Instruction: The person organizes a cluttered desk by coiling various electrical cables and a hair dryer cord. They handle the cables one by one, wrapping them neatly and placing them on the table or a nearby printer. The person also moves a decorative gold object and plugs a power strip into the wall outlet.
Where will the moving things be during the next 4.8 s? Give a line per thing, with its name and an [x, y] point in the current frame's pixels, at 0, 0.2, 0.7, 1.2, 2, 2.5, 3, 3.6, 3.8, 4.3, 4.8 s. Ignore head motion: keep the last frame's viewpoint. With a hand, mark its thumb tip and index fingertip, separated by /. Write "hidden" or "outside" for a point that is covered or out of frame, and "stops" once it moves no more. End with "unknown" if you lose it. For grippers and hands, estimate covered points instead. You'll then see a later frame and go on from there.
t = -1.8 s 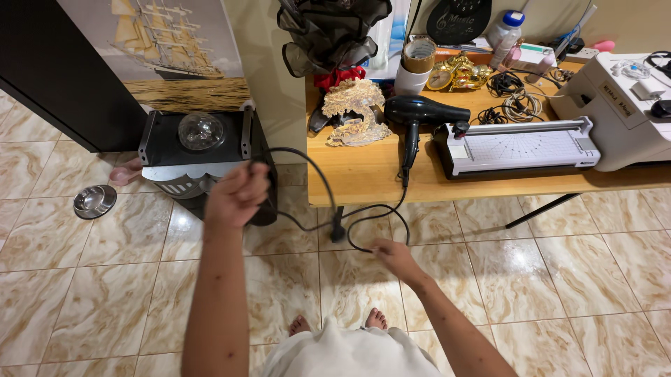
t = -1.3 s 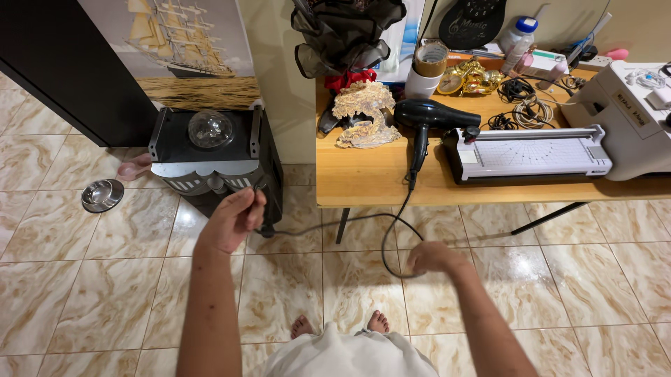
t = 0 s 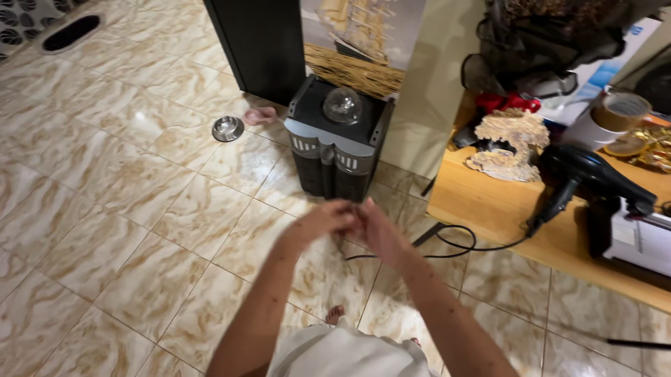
black hair dryer cord with plug: [383, 251] [376, 238] [423, 171] [419, 183] [456, 222] [438, 206] [427, 234] [474, 194] [472, 220] [436, 210] [415, 207]
left hand: [352, 218]/[358, 215] [357, 221]/[352, 219] [383, 154]/[388, 168] [374, 149]/[395, 139] [440, 199]/[430, 218] [405, 166]/[433, 172] [439, 177]/[463, 179] [486, 201]/[481, 212] [477, 197]/[471, 213] [394, 188]/[379, 199] [402, 189]/[387, 202]
right hand: [365, 208]/[347, 209] [377, 190]/[368, 193] [439, 202]/[427, 202] [438, 240]/[430, 230] [459, 205]/[456, 207] [454, 228]/[445, 234] [439, 253]/[430, 238] [482, 230]/[492, 212] [492, 251]/[490, 244] [512, 240]/[509, 237] [471, 225]/[458, 219]

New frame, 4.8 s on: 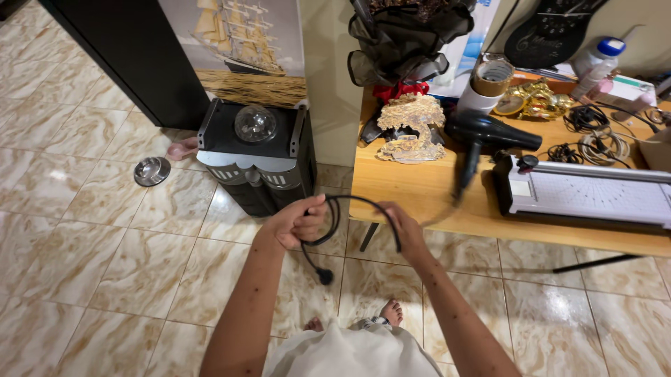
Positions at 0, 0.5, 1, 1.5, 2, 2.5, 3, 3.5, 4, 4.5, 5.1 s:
black hair dryer cord with plug: [338, 209] [351, 200] [361, 189] [390, 177] [413, 195] [395, 172] [406, 182] [397, 185] [399, 185] [407, 187] [411, 192]
left hand: [319, 197]/[307, 213] [329, 168]/[331, 182] [387, 182]/[396, 174] [415, 183]/[410, 175] [410, 171]/[405, 186] [378, 145]/[377, 156] [400, 155]/[393, 167] [390, 164]/[395, 171] [388, 163]/[386, 173] [394, 174]/[395, 185] [401, 179]/[403, 189]
right hand: [394, 213]/[383, 210] [375, 226]/[377, 224] [391, 233]/[376, 223] [419, 220]/[417, 206] [421, 178]/[409, 185] [408, 202]/[402, 197] [424, 166]/[415, 178] [417, 181]/[420, 189] [411, 203]/[412, 220] [432, 180]/[433, 163] [420, 195]/[414, 189]

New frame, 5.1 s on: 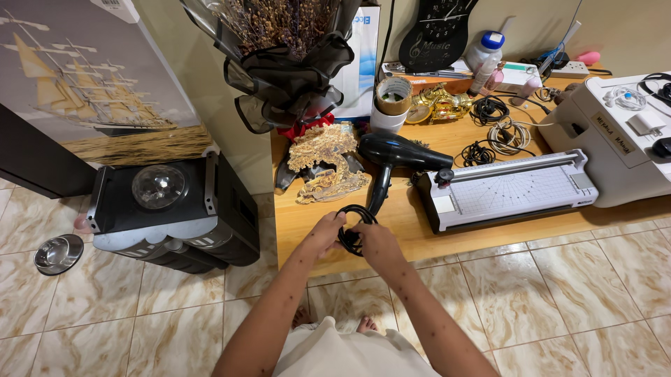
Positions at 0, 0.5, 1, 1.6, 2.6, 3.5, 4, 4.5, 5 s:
black hair dryer cord with plug: [354, 227] [351, 227] [355, 225] [353, 230] [360, 225] [356, 225] [351, 226] [342, 230] [336, 233]
left hand: [342, 214]/[347, 222] [342, 212]/[345, 229] [337, 214]/[336, 228] [335, 209]/[344, 215] [346, 209]/[342, 216] [335, 210]/[347, 226] [321, 250]/[318, 250] [322, 236]/[320, 254] [317, 224]/[321, 234]
right hand: [363, 233]/[355, 227] [350, 232]/[352, 221] [339, 253]/[327, 240] [333, 277]/[323, 264] [354, 228]/[350, 223] [337, 257]/[343, 249] [322, 239]/[337, 231] [325, 246]/[328, 233] [378, 200]/[398, 191]

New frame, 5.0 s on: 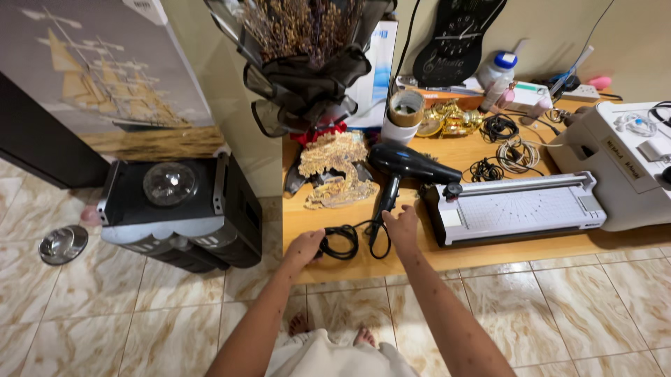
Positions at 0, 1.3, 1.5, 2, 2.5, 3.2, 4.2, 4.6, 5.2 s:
black hair dryer: [404, 163] [415, 155] [437, 168] [414, 196] [415, 201] [407, 236] [415, 230] [408, 214] [415, 216]
black hair dryer cord with plug: [340, 242] [340, 243] [331, 242] [347, 251] [331, 221] [356, 217] [384, 213] [377, 222] [376, 215]
left hand: [322, 232]/[324, 243] [324, 222]/[329, 230] [312, 220]/[316, 231] [334, 230]/[332, 236] [312, 203]/[313, 208] [359, 194]/[362, 190] [369, 207]/[384, 195] [358, 222]/[375, 214] [351, 230]/[353, 215]
right hand: [383, 212]/[404, 205] [387, 218]/[392, 205] [388, 213]/[392, 208] [399, 234]/[403, 222] [380, 222]/[377, 215] [367, 243]/[371, 241] [383, 251]/[386, 259] [395, 245]/[417, 215] [400, 252]/[424, 218]

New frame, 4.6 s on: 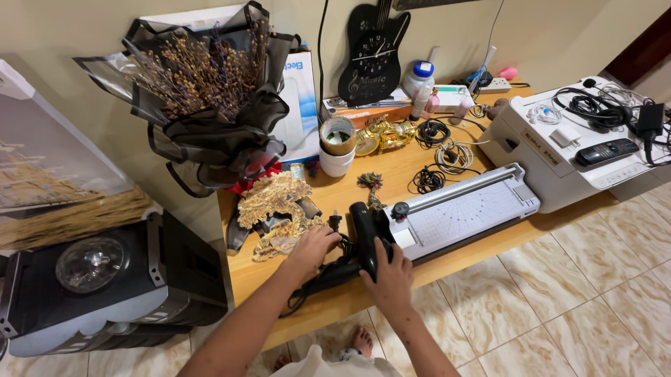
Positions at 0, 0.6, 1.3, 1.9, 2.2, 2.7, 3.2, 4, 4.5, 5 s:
black hair dryer: [369, 241] [376, 239] [380, 252] stops
beige coral ornament with gray dolphins: [275, 214] [275, 214] [287, 204] [294, 177] [299, 181] [295, 192] [298, 186] [305, 191] stops
small palm tree figurine: [371, 186] [371, 186] [371, 186] [371, 186] [371, 179] [362, 176] [326, 193] hidden hidden hidden
left hand: [321, 255]/[336, 242] [315, 266]/[314, 248] [270, 226]/[252, 216] [295, 184]/[291, 180] [301, 186]/[295, 188] [293, 205]/[274, 206] [330, 204]/[319, 188] [388, 157]/[379, 145] [373, 143]/[371, 128] [379, 149]/[374, 137]
right hand: [363, 273]/[378, 237] [369, 277]/[385, 236] [301, 207]/[325, 170] [348, 182]/[356, 164] [370, 189]/[367, 181] [364, 198]/[369, 195] [327, 202]/[320, 187] [402, 151]/[403, 118] [402, 132]/[393, 125] [393, 132]/[391, 134]

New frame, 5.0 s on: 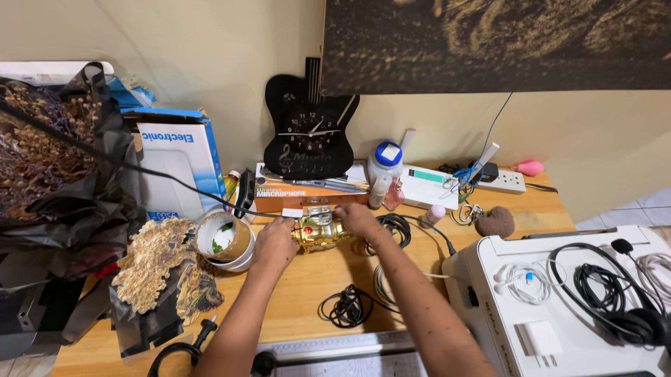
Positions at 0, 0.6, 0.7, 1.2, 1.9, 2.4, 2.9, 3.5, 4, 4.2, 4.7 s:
long black cable with inline switch: [245, 193] [247, 193] [245, 195] [233, 218] [220, 237] [225, 262] [281, 229] outside hidden hidden hidden
left hand: [291, 244]/[291, 225] [291, 250]/[294, 231] [288, 247]/[293, 229] [301, 240]/[288, 194] [206, 211]/[196, 203] [216, 253]/[209, 243] [219, 319]/[201, 349] unknown
right hand: [338, 213]/[339, 212] [367, 204]/[364, 199] [376, 197]/[377, 192] [416, 215]/[418, 209] [443, 223]/[443, 223] [410, 231]/[417, 236] [334, 279]/[341, 265] outside/[462, 312] outside outside unknown

